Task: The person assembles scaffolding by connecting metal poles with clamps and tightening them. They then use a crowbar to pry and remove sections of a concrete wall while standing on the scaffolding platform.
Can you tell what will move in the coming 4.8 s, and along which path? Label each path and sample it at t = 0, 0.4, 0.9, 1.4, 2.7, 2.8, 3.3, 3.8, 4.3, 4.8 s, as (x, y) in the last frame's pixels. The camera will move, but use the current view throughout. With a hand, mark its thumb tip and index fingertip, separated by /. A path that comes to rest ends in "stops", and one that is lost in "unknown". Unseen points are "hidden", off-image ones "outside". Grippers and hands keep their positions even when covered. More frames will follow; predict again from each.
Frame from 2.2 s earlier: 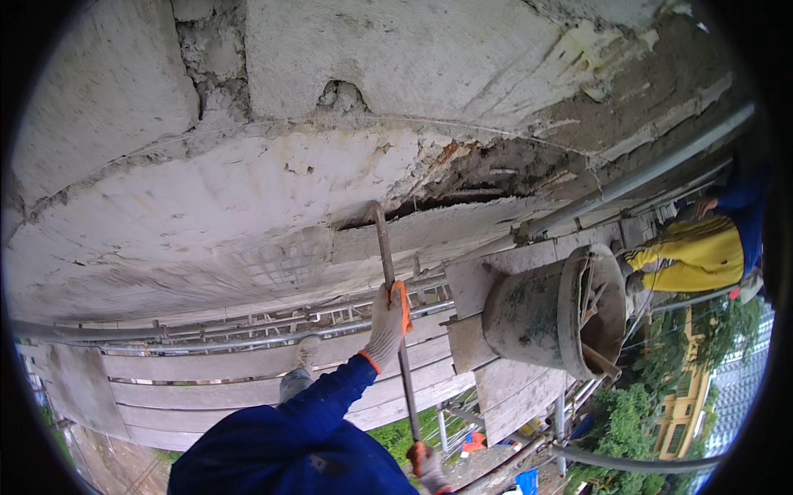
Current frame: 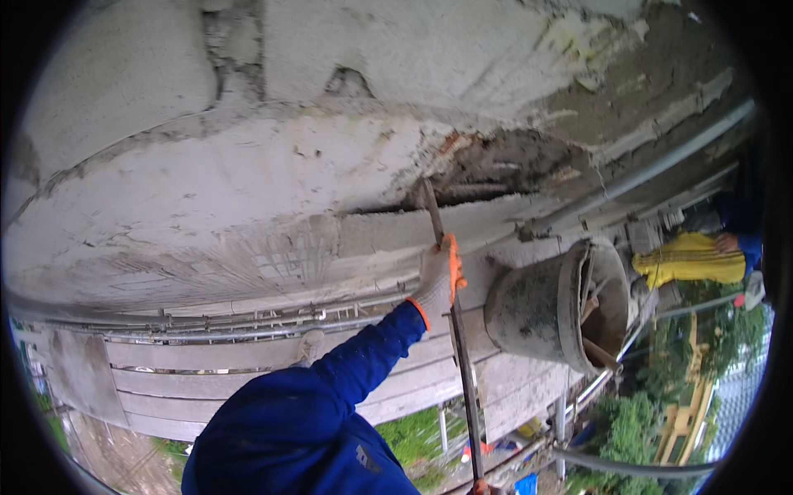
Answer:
metal crowbar: (458, 332) (429, 331) (448, 331) (435, 334) (382, 316) (390, 313) (335, 335) (341, 341) (368, 327) (376, 319)
left hand: (451, 235)/(454, 251) (441, 275)/(443, 278) (432, 253)/(442, 269) (443, 264)/(444, 284) (371, 271)/(367, 293) (377, 272)/(376, 288) (349, 280)/(339, 293) (355, 282)/(347, 294) (363, 284)/(363, 298) (365, 282)/(368, 293)
right hand: (476, 488)/outside (404, 455)/(403, 465) outside (429, 475)/(430, 482) (443, 381)/(447, 387) (444, 377)/(447, 382) (348, 435)/(351, 444) (331, 449)/(333, 463) (400, 401)/(402, 408) (425, 379)/(427, 385)

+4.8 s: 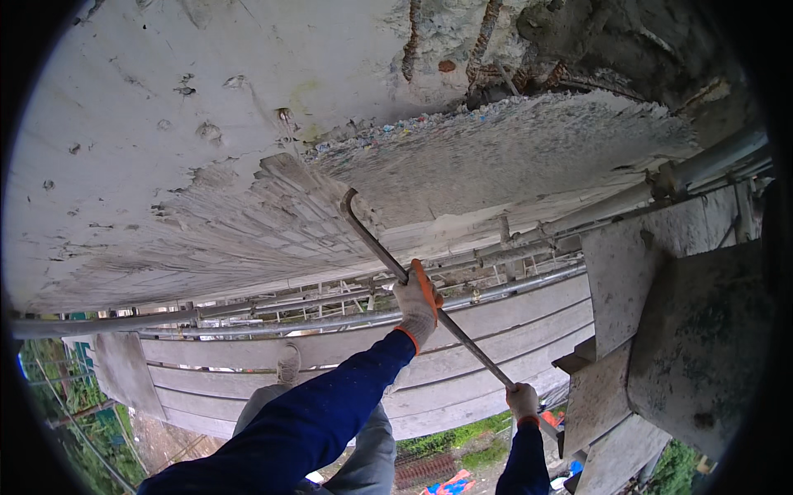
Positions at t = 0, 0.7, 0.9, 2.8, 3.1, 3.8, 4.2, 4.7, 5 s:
metal crowbar: (437, 313) (303, 358) (336, 365) (246, 304) (199, 281) (91, 281) (174, 353) (198, 338) (292, 357)
cement-coated formwork board: (483, 161) (483, 161) (483, 161) (483, 161) (483, 161) (483, 161) (483, 161) (488, 171) (511, 184)
left hand: (412, 261)/(418, 280) (342, 274)/(324, 292) (350, 271)/(342, 294) (138, 350)/(144, 340) (101, 299)/(108, 283) unknown
right hand: (506, 391)/(507, 398) (269, 492)/outside (330, 490)/outside (264, 284)/(267, 274) (232, 276)/(233, 258) (155, 283)/(154, 235) (158, 385)/(169, 385) (197, 375)/(219, 372) (261, 408)/(280, 402)

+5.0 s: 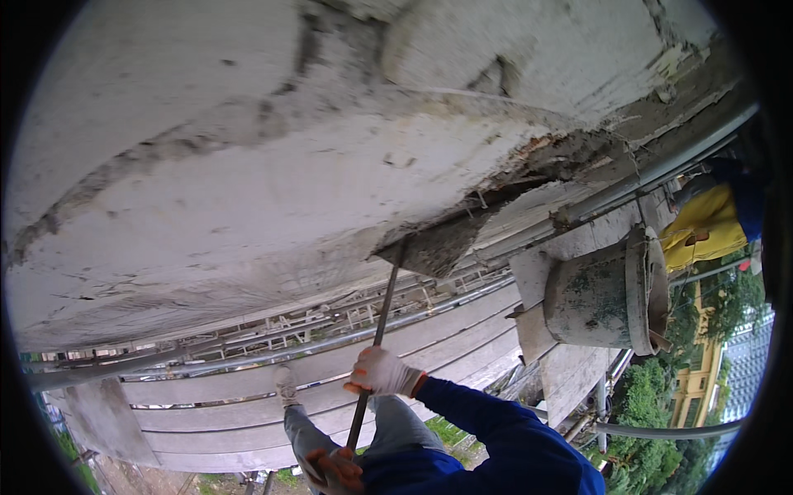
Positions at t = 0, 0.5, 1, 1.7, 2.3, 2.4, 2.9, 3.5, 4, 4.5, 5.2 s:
metal crowbar: (377, 340) (355, 343) (245, 328) (393, 343) (303, 339) (326, 314) (374, 332) (306, 326) (373, 309) (308, 299) (378, 286)
cement-coated formwork board: (471, 235) (468, 227) (469, 222) (470, 256) (465, 244) (466, 246) (479, 259) (463, 239) (473, 256) (472, 255) (482, 255)
left hand: (325, 461)/(322, 451) (286, 434)/(276, 425) (128, 345)/(133, 309) (381, 448)/(374, 435) (244, 346)/(242, 332) (280, 314)/(278, 309) (340, 399)/(341, 394) (195, 376)/(201, 364) (347, 303)/(347, 300) (290, 288)/(289, 277) (365, 276)/(362, 272)
right hand: (350, 387)/(360, 379) (332, 374)/(346, 366) (256, 326)/(256, 315) (377, 385)/(386, 378) (313, 332)/(314, 323) (331, 312)/(332, 305) (360, 356)/(368, 352) (290, 348)/(288, 343) (366, 320)/(373, 322) (317, 311)/(322, 310) (383, 297)/(386, 298)

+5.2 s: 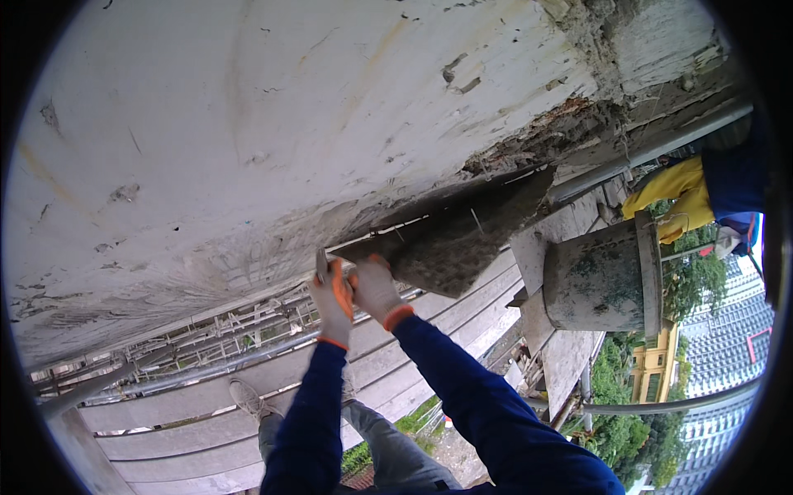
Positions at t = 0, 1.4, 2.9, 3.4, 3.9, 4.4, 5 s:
metal crowbar: (351, 280) hidden (747, 273) (734, 194) (655, 154) (674, 188) (686, 174)
cement-coated formwork board: (458, 239) (642, 285) (544, 219) (538, 210) (543, 195) (545, 204) (528, 204)

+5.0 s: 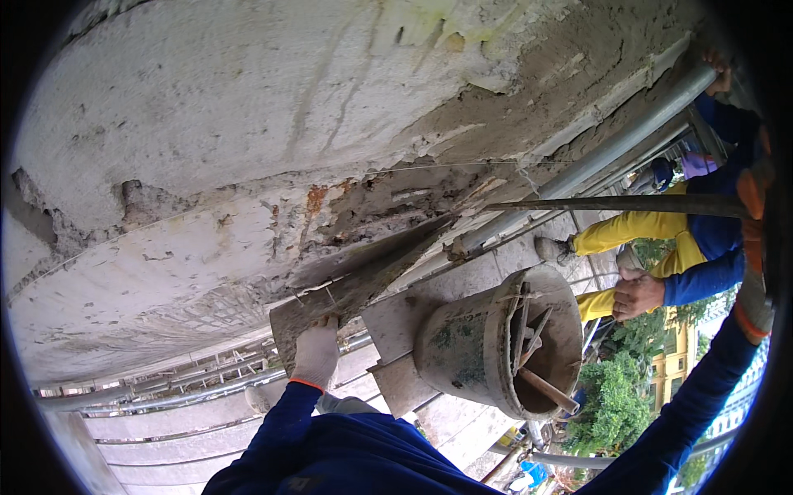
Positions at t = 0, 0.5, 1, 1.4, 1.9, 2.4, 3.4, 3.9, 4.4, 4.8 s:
metal crowbar: (550, 224) (549, 204) (494, 207) (496, 270) (559, 232) (471, 289) (573, 244) (397, 246) (424, 251) (430, 252)
left hand: (329, 340)/(331, 321) (330, 336)/(330, 321) (325, 328)/(324, 319) (330, 336)/(332, 323) (328, 342)/(328, 324) (325, 335)/(326, 323) (328, 337)/(329, 324) (318, 320)/(321, 314) (325, 330)/(325, 325) (323, 321)/(319, 318)

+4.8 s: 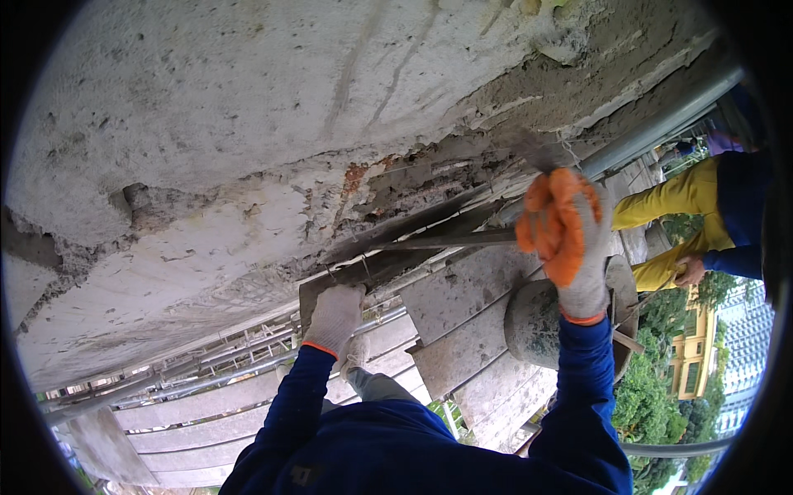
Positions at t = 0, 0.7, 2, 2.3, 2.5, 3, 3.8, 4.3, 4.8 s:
metal crowbar: (489, 238) (573, 247) (554, 319) (524, 472) outside outside (334, 412) (370, 362) (381, 346)
cement-coated formwork board: (396, 260) (397, 257) (407, 252) (410, 269) (419, 276) (388, 294) (388, 294) (400, 282) (389, 265)
left hand: (360, 301)/(355, 298) (360, 303)/(357, 300) (358, 282)/(351, 278) (355, 292)/(357, 287) (333, 320)/(332, 302) (335, 486)/(337, 484) (300, 459)/(295, 444) (318, 326)/(316, 298) (289, 294)/(275, 269)
right hand: (569, 180)/(547, 198) (687, 264)/(667, 219) (661, 291)/(626, 293) unknown

